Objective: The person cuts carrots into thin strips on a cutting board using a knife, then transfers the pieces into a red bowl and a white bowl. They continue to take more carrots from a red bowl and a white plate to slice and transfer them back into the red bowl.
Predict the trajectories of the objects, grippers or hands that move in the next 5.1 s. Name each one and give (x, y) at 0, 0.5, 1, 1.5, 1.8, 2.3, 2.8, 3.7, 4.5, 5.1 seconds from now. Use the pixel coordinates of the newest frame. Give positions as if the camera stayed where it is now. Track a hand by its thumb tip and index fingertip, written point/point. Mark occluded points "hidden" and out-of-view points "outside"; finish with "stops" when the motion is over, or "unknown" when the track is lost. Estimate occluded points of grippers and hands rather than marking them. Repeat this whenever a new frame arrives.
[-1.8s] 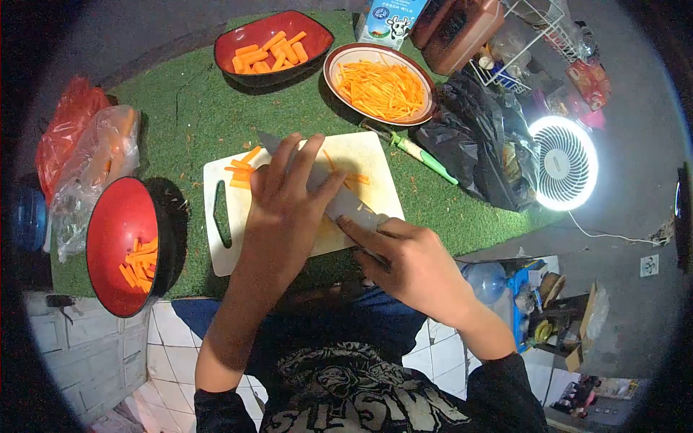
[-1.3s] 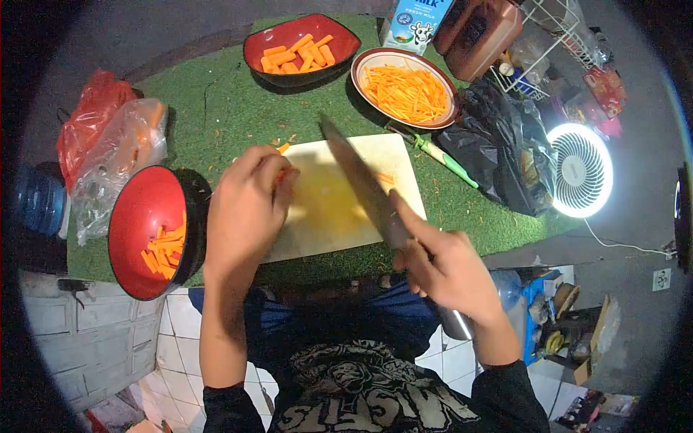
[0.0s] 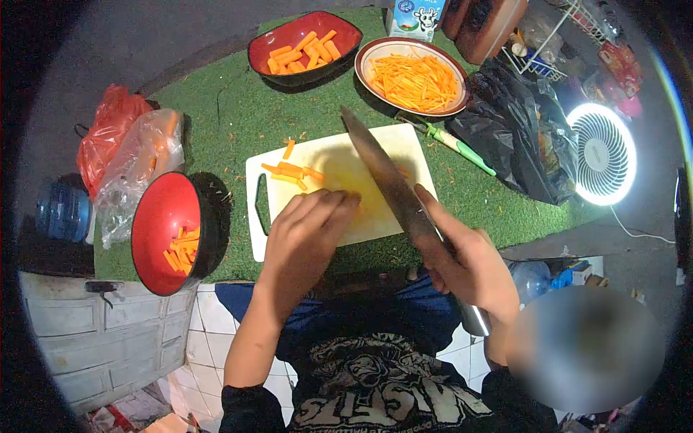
large steel kitchen knife: (409, 214) (372, 199) (365, 199) (361, 189) (359, 194) (359, 182) (351, 184) (355, 182) (358, 184) (353, 192)
left hand: (339, 226)/(351, 200) (354, 219)/(347, 197) (352, 216)/(343, 194) stops
right hand: (435, 240)/(417, 190) (395, 238)/(379, 169) (388, 247)/(369, 176) (379, 228)/(362, 154) (379, 237)/(365, 163) (372, 217)/(358, 147) (368, 225)/(351, 155) (370, 216)/(353, 146) (374, 220)/(357, 150) (369, 232)/(353, 166)

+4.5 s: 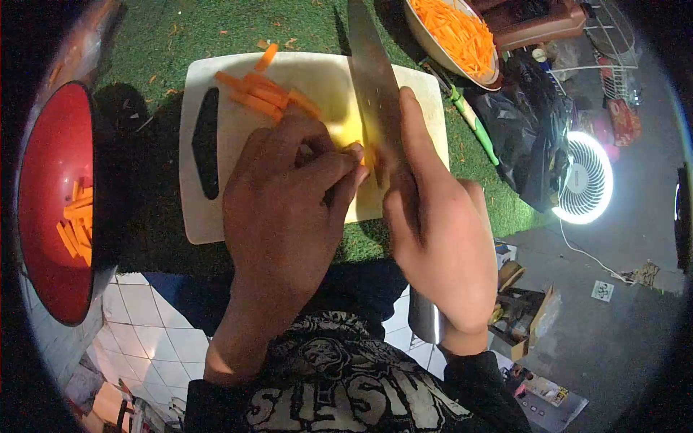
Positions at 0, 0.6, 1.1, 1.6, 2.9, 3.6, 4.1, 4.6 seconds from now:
large steel kitchen knife: (388, 141) (374, 149) (441, 147) (420, 163) (466, 168) (468, 198) (454, 211) (406, 193)
flat carrot slice: (266, 58) (266, 58) (266, 58) (266, 58) (266, 58) (276, 51) (340, 161) (350, 164)
left hand: (352, 180)/(345, 154) (352, 180)/(343, 155) (360, 171)/(363, 154) (363, 168)/(404, 138) (351, 113)/(441, 54) (270, 54)/(258, 46) (348, 169)/(330, 120) (336, 184)/(342, 147)
right hand: (394, 198)/(404, 91) (381, 213)/(388, 111) (443, 189)/(457, 110) (408, 235)/(413, 183) (450, 216)/(467, 149) (482, 245)/(483, 180) (470, 250)/(472, 186) (413, 243)/(428, 156)

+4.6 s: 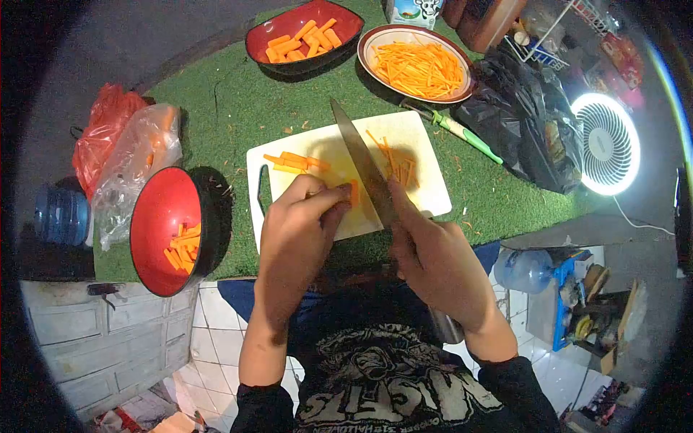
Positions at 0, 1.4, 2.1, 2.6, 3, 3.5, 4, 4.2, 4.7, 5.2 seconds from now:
large steel kitchen knife: (382, 204) (377, 190) (371, 182) (367, 178) (358, 164) (365, 182) (373, 164) (395, 161) (395, 188) (407, 184)
flat carrot slice: (353, 195) (368, 183) (365, 183) (364, 183) (362, 182) (362, 183) (365, 183) hidden hidden hidden
left hand: (342, 209)/(341, 185) (360, 196)/(352, 178) (356, 196)/(351, 179) (357, 194)/(350, 184) (355, 196)/(350, 183) (355, 194)/(349, 183) (353, 196)/(349, 184) (375, 190)/(370, 177) (372, 195)/(387, 160) (369, 188)/(408, 162)
right hand: (402, 239)/(390, 174) (404, 241)/(381, 166) (391, 224)/(374, 157) (388, 210)/(366, 142) (371, 187)/(352, 126) (385, 215)/(365, 148) (383, 173)/(367, 116) (399, 183)/(399, 130) (404, 238)/(389, 202) (414, 229)/(399, 197)

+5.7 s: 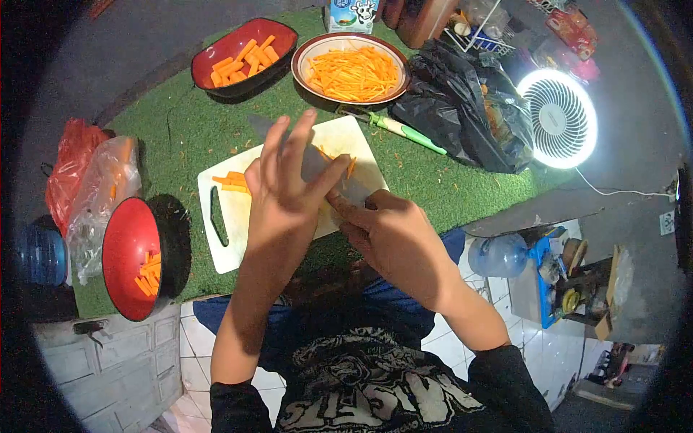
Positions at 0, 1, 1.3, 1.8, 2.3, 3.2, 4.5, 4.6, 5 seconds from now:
large steel kitchen knife: (344, 186) (378, 183) (378, 180) (377, 184) (337, 203) (319, 195) (307, 183) (307, 185) (304, 171)
flat carrot slice: (262, 179) (262, 179) (266, 179) (287, 181) (298, 194) (310, 186) stops
left hand: (322, 192)/(344, 161) (221, 186)/(227, 154) (253, 185)/(258, 172) (277, 190)/(275, 168) (289, 206)/(287, 182) (304, 201)/(295, 181) (302, 200)/(294, 184) stops
right hand: (353, 228)/(334, 200) (383, 205)/(373, 157) (390, 207)/(382, 164) (388, 213)/(377, 171) (356, 231)/(340, 176) (343, 237)/(325, 168) (330, 212)/(305, 151) (330, 215)/(303, 154) (317, 187)/(297, 135)

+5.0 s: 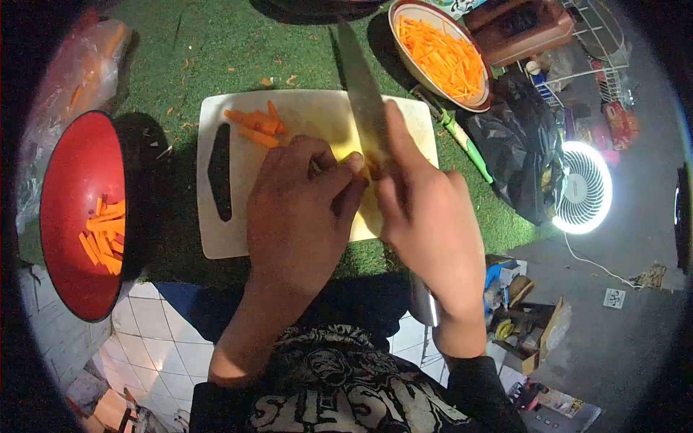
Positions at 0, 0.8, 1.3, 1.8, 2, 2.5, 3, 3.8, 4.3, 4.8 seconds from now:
large steel kitchen knife: (380, 155) (408, 199) (446, 203) (437, 223) (438, 219) (434, 217) (408, 207) (380, 193) (381, 189) (391, 168)
flat carrot slice: (260, 136) hidden hidden hidden hidden hidden (354, 189) (361, 188) stops
left hand: (354, 184)/(349, 168) (382, 191)/(406, 159) (264, 132)/(294, 65) (256, 134)/(266, 114) (258, 129)/(270, 106) (331, 227)/(376, 191) (353, 214)/(344, 177) (351, 206)/(353, 175) stops
right hand: (389, 182)/(389, 105) (400, 263)/(395, 210) (437, 253)/(452, 183) (441, 267)/(454, 202) (440, 263)/(453, 199) (447, 251)/(451, 187) (418, 250)/(425, 179) (391, 261)/(400, 174) (393, 247)/(400, 160) (399, 201)/(409, 116)

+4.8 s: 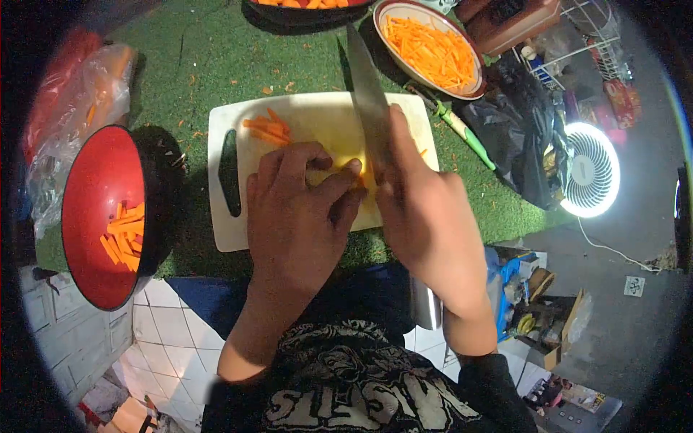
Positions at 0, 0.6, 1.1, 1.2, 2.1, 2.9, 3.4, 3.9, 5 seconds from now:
large steel kitchen knife: (381, 157) (398, 180) (421, 178) (416, 202) (441, 202) (416, 200) (406, 190) (403, 198) (393, 171)
flat carrot slice: hidden hidden hidden hidden hidden (326, 191) (362, 185) (366, 173) (367, 169)
left hand: (351, 195)/(351, 170) (353, 189)/(390, 150) (264, 135)/(294, 74) (245, 137)/(261, 89) (337, 174)/(358, 151) (318, 202)/(311, 174) (356, 210)/(350, 168) (360, 200)/(357, 153) (357, 192)/(354, 151)
right hand: (393, 188)/(392, 107) (396, 245)/(393, 192) (432, 222)/(435, 163) (426, 229)/(428, 164) (455, 231)/(452, 172) (433, 235)/(427, 173) (416, 227)/(421, 163) (418, 231)/(418, 163) (402, 201)/(405, 121)

